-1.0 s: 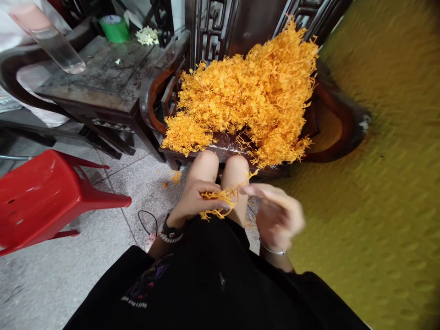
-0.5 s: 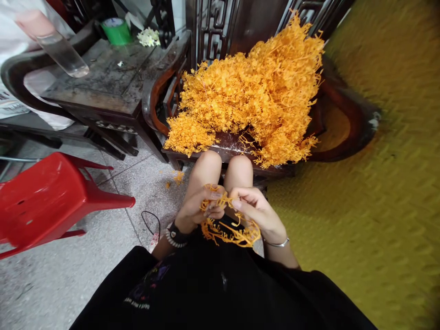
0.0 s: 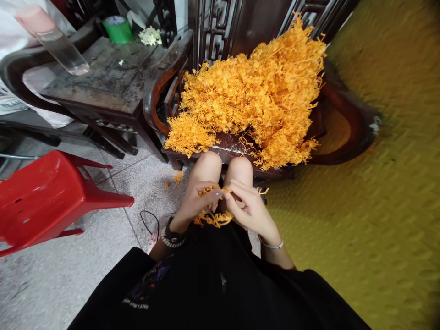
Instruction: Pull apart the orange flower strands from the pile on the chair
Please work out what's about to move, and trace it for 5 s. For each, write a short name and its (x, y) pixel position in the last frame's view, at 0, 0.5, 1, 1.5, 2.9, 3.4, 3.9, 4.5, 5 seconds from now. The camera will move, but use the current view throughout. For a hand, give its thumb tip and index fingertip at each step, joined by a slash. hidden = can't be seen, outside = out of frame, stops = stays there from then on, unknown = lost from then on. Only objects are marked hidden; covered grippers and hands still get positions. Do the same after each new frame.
orange flower strand: (216, 217) (230, 236) (225, 221) (213, 204) (221, 186) (222, 212) (229, 222) (227, 215) (229, 209)
left hand: (221, 190)/(218, 203) (214, 206)/(209, 215) (208, 189)/(213, 204) (167, 177)/(164, 186) (218, 180)/(227, 180) (214, 177)/(217, 182) (221, 189)/(213, 203) (205, 180)/(212, 185) (222, 196)/(227, 188)
right hand: (224, 195)/(225, 204) (237, 199)/(238, 217) (263, 181)/(252, 190) (248, 174)/(265, 193) (229, 187)/(234, 169) (218, 189)/(211, 187) (223, 195)/(230, 211) (258, 180)/(241, 196) (278, 193)/(223, 181)

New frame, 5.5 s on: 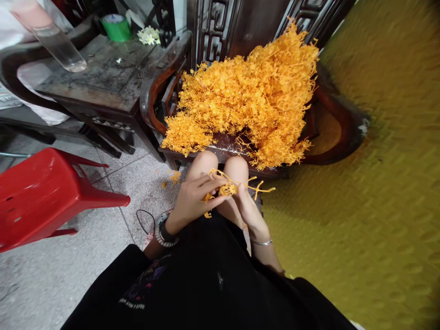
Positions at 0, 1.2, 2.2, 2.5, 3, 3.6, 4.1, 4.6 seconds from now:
orange flower strand: (228, 189) (219, 221) (223, 185) (220, 186) (221, 184) (230, 199) (236, 196) (223, 185)
handful of small orange florets: (208, 196) (201, 194) (205, 197) (206, 198) (192, 207) (195, 205) (216, 197) (207, 188)
left hand: (225, 196)/(228, 182) (209, 179)/(213, 196) unknown
right hand: (241, 183)/(214, 182) (229, 187)/(233, 200) (228, 180)/(211, 176) (222, 185)/(224, 201) (243, 183)/(245, 206) (277, 183)/(265, 208) (272, 168)/(264, 190) (255, 177)/(243, 198)

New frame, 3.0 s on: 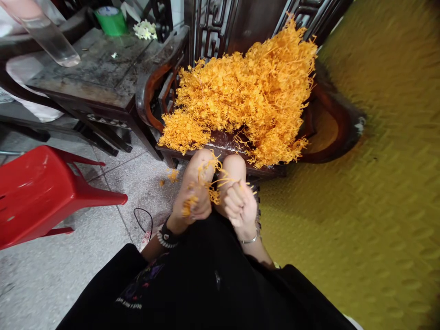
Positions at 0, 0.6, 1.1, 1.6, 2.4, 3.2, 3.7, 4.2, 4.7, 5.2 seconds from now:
orange flower strand: (219, 182) (227, 196) (234, 194) (221, 183) (205, 203) (215, 211) (230, 202) (232, 195) (290, 192) (237, 198)
handful of small orange florets: (189, 205) (192, 203) (214, 195) (204, 186) (195, 182) (198, 207) (193, 190) (212, 192) (203, 197) (211, 195)
left hand: (201, 189)/(198, 205) (199, 180)/(196, 199) (229, 204)/(222, 201) (221, 186)/(218, 189) (211, 176)/(202, 186) (211, 178)/(203, 194) (199, 171)/(205, 179) (226, 195)/(221, 199) (215, 192)/(222, 202) (227, 199)/(221, 202)
right hand: (240, 181)/(242, 203) (274, 181)/(262, 205) (269, 166)/(261, 188) (253, 175)/(240, 196) (209, 189)/(207, 186) (227, 197)/(230, 209) (242, 181)/(241, 192) (239, 176)/(243, 192) (302, 173)/(301, 189) (232, 184)/(247, 198)

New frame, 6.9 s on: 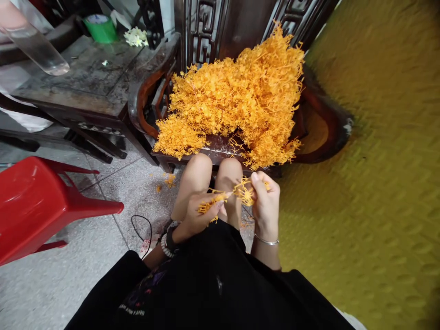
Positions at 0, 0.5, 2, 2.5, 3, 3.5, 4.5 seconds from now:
orange flower strand: (242, 192) (230, 192) (233, 186) (238, 184) (243, 181) (225, 198) (230, 189)
handful of small orange florets: (208, 205) (213, 198) (212, 190) (215, 192) (216, 191) (215, 194) (212, 200)
left hand: (221, 201)/(224, 213) (228, 200)/(227, 200) (225, 182)/(222, 192) (220, 184)/(222, 186) (229, 184)/(227, 193) unknown
right hand: (253, 173)/(257, 191) (232, 179)/(236, 193) unknown

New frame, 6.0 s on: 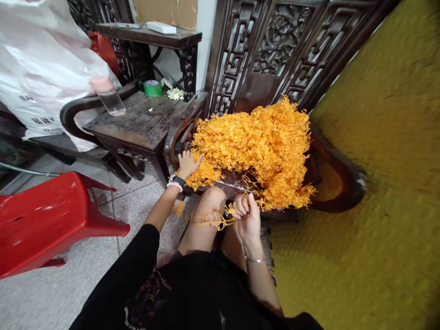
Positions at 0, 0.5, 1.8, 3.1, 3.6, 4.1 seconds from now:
orange flower strand: (221, 219) (222, 219) (228, 226) (237, 228) hidden hidden
left hand: (201, 156)/(193, 152) (219, 177)/(220, 178) (220, 205)/(226, 211) (217, 198)/(212, 211) (199, 167)/(193, 160) (192, 180)/(184, 173)
right hand: (250, 192)/(248, 213) (252, 194)/(249, 214) (286, 212)/(254, 200) (275, 212)/(274, 231) (285, 250)/(285, 254) (288, 221)/(289, 216)

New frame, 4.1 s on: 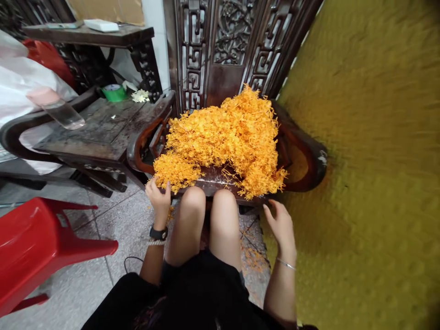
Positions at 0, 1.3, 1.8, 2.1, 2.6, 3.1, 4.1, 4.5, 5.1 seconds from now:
bushy orange flower strand: hidden (419, 208) (328, 208) (284, 208) (233, 208) (210, 243) (203, 259) (212, 283) (202, 249)
left hand: (168, 182)/(158, 177) (236, 165)/(241, 141) (236, 148)/(238, 140) (234, 157)/(240, 147) (231, 194)/(238, 193) (219, 208)/(212, 221) (218, 217)/(206, 227) (204, 212)/(203, 231) (190, 199)/(199, 194)
right hand: (265, 205)/(267, 200) outside unknown

